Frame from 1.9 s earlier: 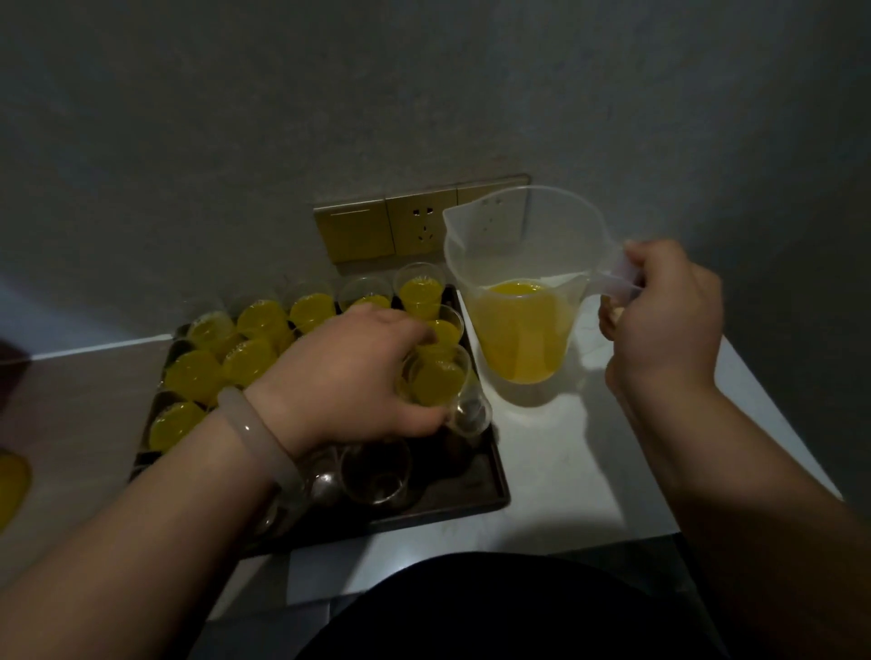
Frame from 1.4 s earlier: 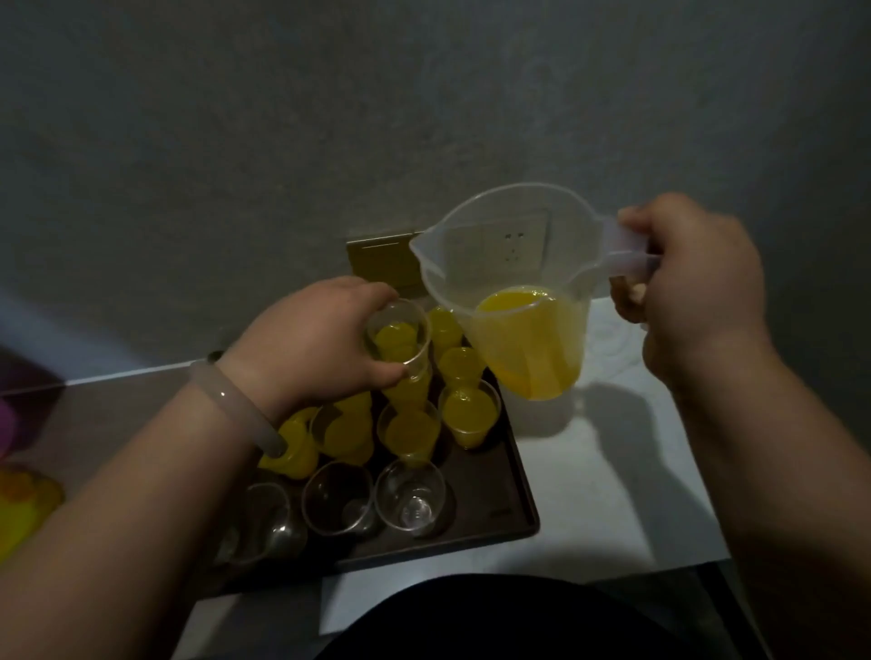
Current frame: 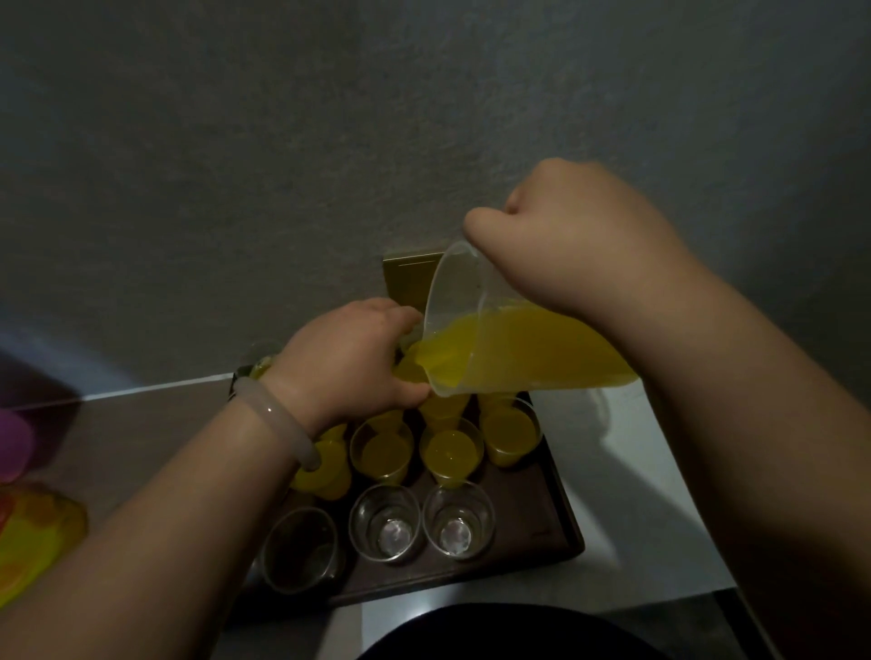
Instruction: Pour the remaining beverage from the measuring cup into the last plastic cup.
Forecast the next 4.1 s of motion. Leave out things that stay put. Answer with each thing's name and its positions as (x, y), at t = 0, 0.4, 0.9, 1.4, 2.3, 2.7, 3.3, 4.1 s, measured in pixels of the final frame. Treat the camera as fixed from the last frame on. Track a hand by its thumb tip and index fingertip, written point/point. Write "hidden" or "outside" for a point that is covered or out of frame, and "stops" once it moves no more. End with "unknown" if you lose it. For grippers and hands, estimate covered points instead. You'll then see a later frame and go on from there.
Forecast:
translucent measuring cup: (517, 331) (519, 330) (519, 335) (524, 336) (584, 309) (614, 311) (626, 324) (601, 337)
clear plastic cup: (410, 359) (411, 359) (407, 361) (406, 359) (449, 386) (544, 448) (549, 485) (533, 498)
left hand: (440, 383)/(434, 306) (441, 382)/(434, 305) (440, 385)/(430, 311) (442, 387)/(431, 310) (484, 415)/(472, 323) (575, 491)/(592, 371) (551, 506)/(600, 436) (531, 509)/(585, 454)
right hand: (480, 214)/(534, 248) (474, 212)/(528, 250) (473, 215)/(529, 255) (490, 214)/(548, 250) (688, 220)/(683, 273) (728, 256)/(695, 294) (729, 290)/(705, 321) (688, 316)/(672, 340)

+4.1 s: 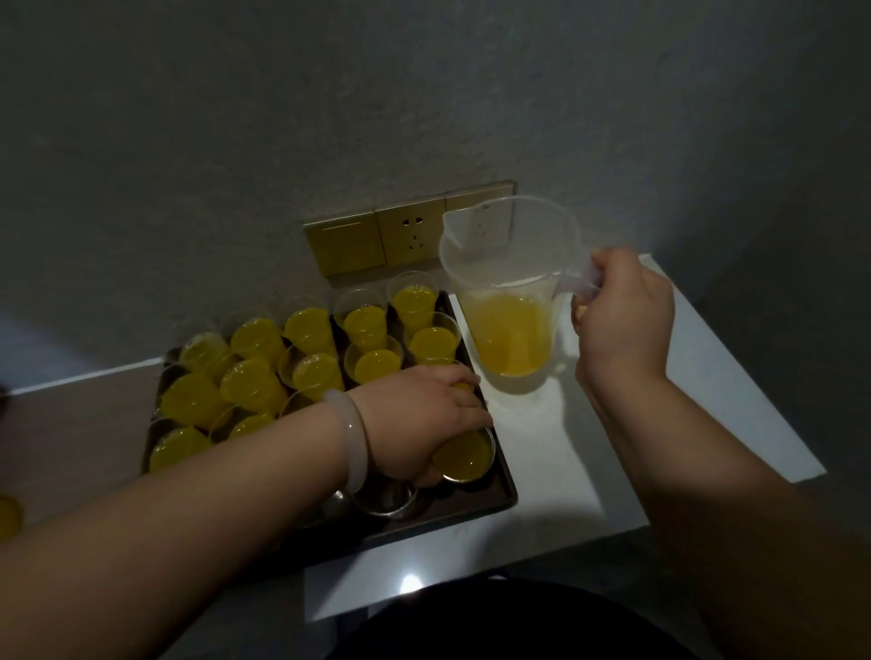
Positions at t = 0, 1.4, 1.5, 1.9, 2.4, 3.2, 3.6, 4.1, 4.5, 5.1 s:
translucent measuring cup: (510, 286) (496, 295) (494, 293) (495, 276) (411, 287) (353, 296) (348, 290) (337, 282) stops
clear plastic cup: (385, 494) (391, 488) (391, 488) (386, 455) (290, 332) (306, 341) (308, 338) (301, 336) stops
left hand: (455, 464)/(509, 407) (385, 508)/(437, 435) (389, 508)/(435, 439) (389, 493)/(434, 395) (313, 357)/(302, 263) (328, 364)/(320, 291) (330, 362)/(322, 284) (321, 360)/(314, 278) stops
right hand: (595, 258)/(574, 284) (579, 266)/(550, 294) (581, 268)/(559, 300) (581, 263)/(558, 273) (498, 191)/(487, 224) (325, 174)/(377, 206) (292, 164)/(346, 200) (272, 156)/(331, 191) (266, 154)/(325, 193) (268, 154)/(323, 185)

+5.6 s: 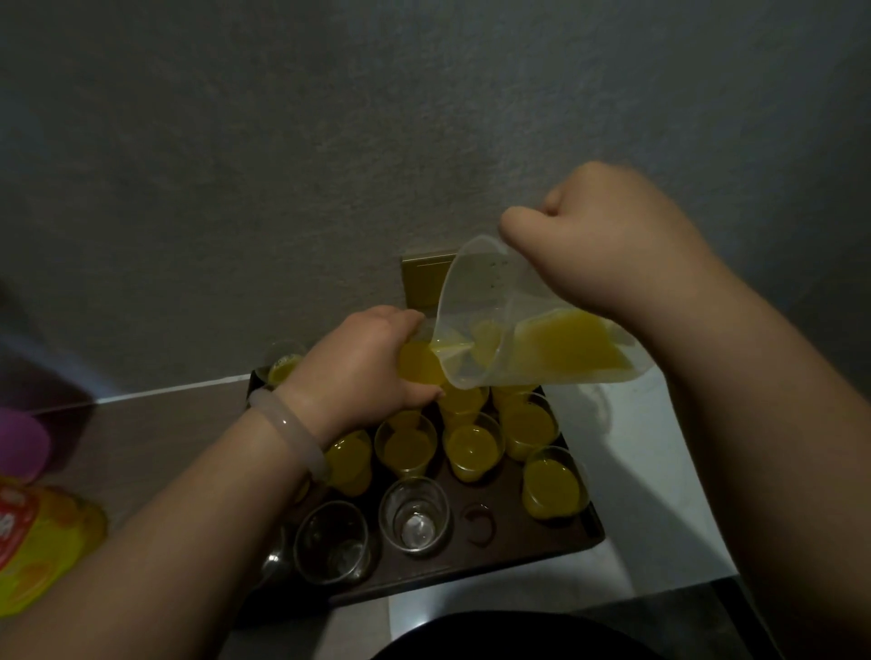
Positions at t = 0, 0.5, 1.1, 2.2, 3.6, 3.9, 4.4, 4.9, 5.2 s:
translucent measuring cup: (528, 324) (544, 320) (627, 317) (625, 316) (603, 332) (592, 324) (500, 346) (456, 353) (450, 362)
clear plastic cup: (422, 359) (433, 364) (483, 421) (502, 490) (492, 506) stops
left hand: (447, 384)/(434, 303) (460, 393)/(446, 321) (515, 449)/(514, 347) (510, 517)/(550, 439) (510, 528)/(545, 444) (489, 470)/(509, 410) (429, 525)/(439, 440) (425, 570)/(427, 463) (423, 567)/(432, 464)
right hand: (511, 217)/(573, 243) (582, 210)/(597, 259) (711, 222)/(708, 253) (718, 253)/(709, 277) (695, 273)/(684, 300) (692, 274)/(670, 312) (605, 304)/(584, 363) (571, 318)/(539, 363) (564, 329)/(528, 386)

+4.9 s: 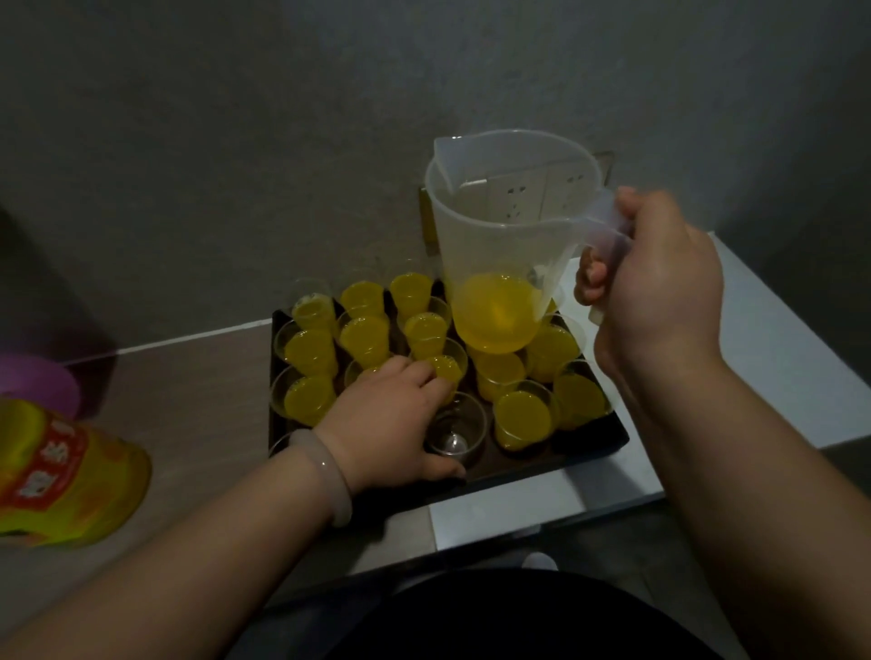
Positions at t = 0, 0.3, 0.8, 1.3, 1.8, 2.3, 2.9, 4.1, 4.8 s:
translucent measuring cup: (508, 240) (504, 247) (495, 253) (508, 257) (530, 250) (499, 301) (478, 273) (469, 245) (474, 247)
clear plastic cup: (456, 427) (454, 427) (452, 428) (453, 431) (430, 354) (380, 314) (389, 309) (399, 306) (399, 305)
left hand: (473, 462)/(464, 373) (470, 460)/(469, 374) (465, 458)/(480, 372) (463, 456)/(478, 372) (442, 386)/(438, 302) (398, 338)/(395, 255) (409, 338)/(406, 264) (416, 331)/(408, 254) (418, 332)/(410, 253)
right hand: (621, 196)/(596, 234) (614, 206)/(590, 251) (605, 215)/(575, 264) (619, 219)/(583, 264) (651, 207)/(614, 258) (529, 189)/(557, 247) (443, 155)/(497, 189) (392, 126)/(454, 136) (396, 123)/(461, 134)

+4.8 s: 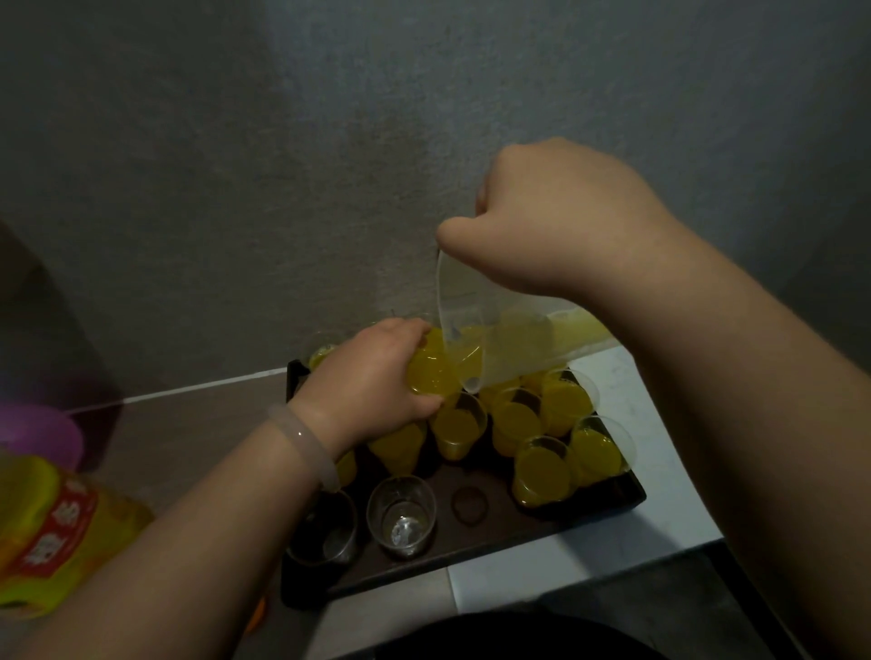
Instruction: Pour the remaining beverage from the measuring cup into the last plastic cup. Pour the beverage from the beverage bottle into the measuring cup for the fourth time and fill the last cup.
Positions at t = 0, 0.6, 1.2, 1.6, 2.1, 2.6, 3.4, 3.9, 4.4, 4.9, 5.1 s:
translucent measuring cup: (521, 324) (525, 317) (528, 337) (551, 308) (554, 285) (541, 302) (536, 315) (507, 309) (334, 332) (236, 323) (152, 343)
clear plastic cup: (431, 366) (430, 362) (416, 369) (426, 381) (487, 438) (484, 477) (477, 491) (471, 497) stops
left hand: (448, 391)/(439, 315) (449, 390)/(440, 315) (436, 389)/(425, 314) (443, 406)/(430, 316) (508, 473)/(527, 375) (497, 498)/(528, 418) (491, 513)/(513, 435) (469, 441)/(463, 373) (316, 438)/(324, 406) (240, 446)/(248, 416) (185, 485)/(209, 451)
right hand: (451, 215)/(515, 229) (462, 207)/(525, 231) (529, 238)/(576, 263) (636, 218)/(633, 245) (656, 229)/(633, 254) (625, 257)/(605, 287) (616, 276)/(591, 316) (596, 276)/(570, 316) (423, 295)/(397, 338) (322, 292)/(290, 336) (238, 310)/(205, 353)

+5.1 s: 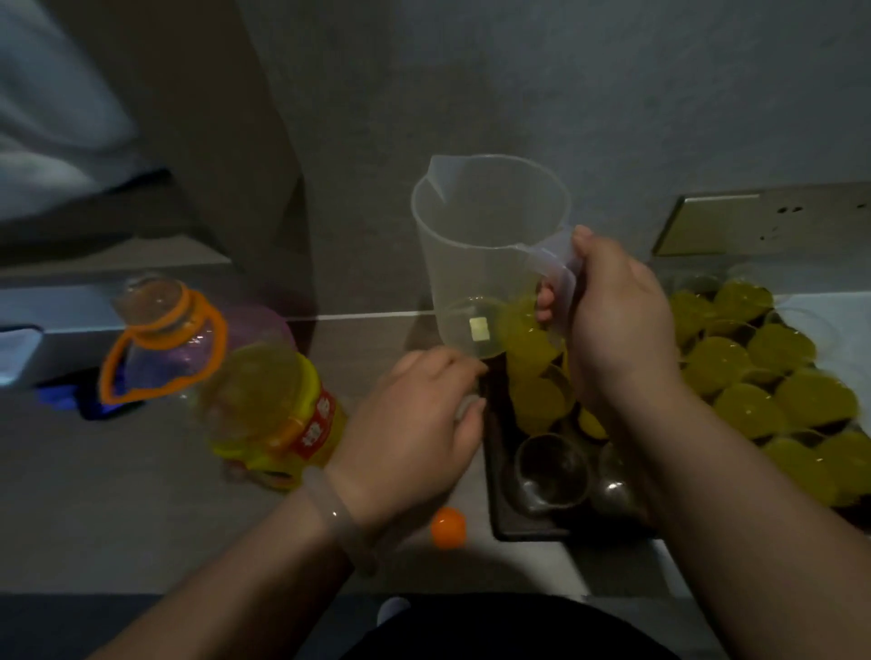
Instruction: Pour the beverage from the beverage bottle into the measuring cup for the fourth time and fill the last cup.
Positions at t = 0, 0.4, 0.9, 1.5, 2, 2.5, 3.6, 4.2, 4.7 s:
translucent measuring cup: (489, 254) (383, 331) (392, 384) (392, 371) stops
large beverage bottle with orange handle: (242, 397) (242, 397) (242, 397) (242, 397) (305, 378) (324, 376) (353, 376) (341, 382) (314, 382)
left hand: (482, 401)/(482, 374) (391, 489)/(419, 454) (358, 514)/(384, 480) (292, 499)/(328, 466) (173, 476)/(158, 433) (249, 471)/(158, 405) (283, 478)/(201, 405) (209, 484)/(194, 398) (137, 484)/(204, 390)
right hand: (573, 230)/(540, 272) (463, 321)/(427, 355) (464, 403)/(440, 417) (433, 383)/(435, 434) (149, 405)/(179, 369) (178, 401)/(187, 381) (213, 405)/(200, 379) (206, 387)/(219, 334) (237, 410)/(275, 319)

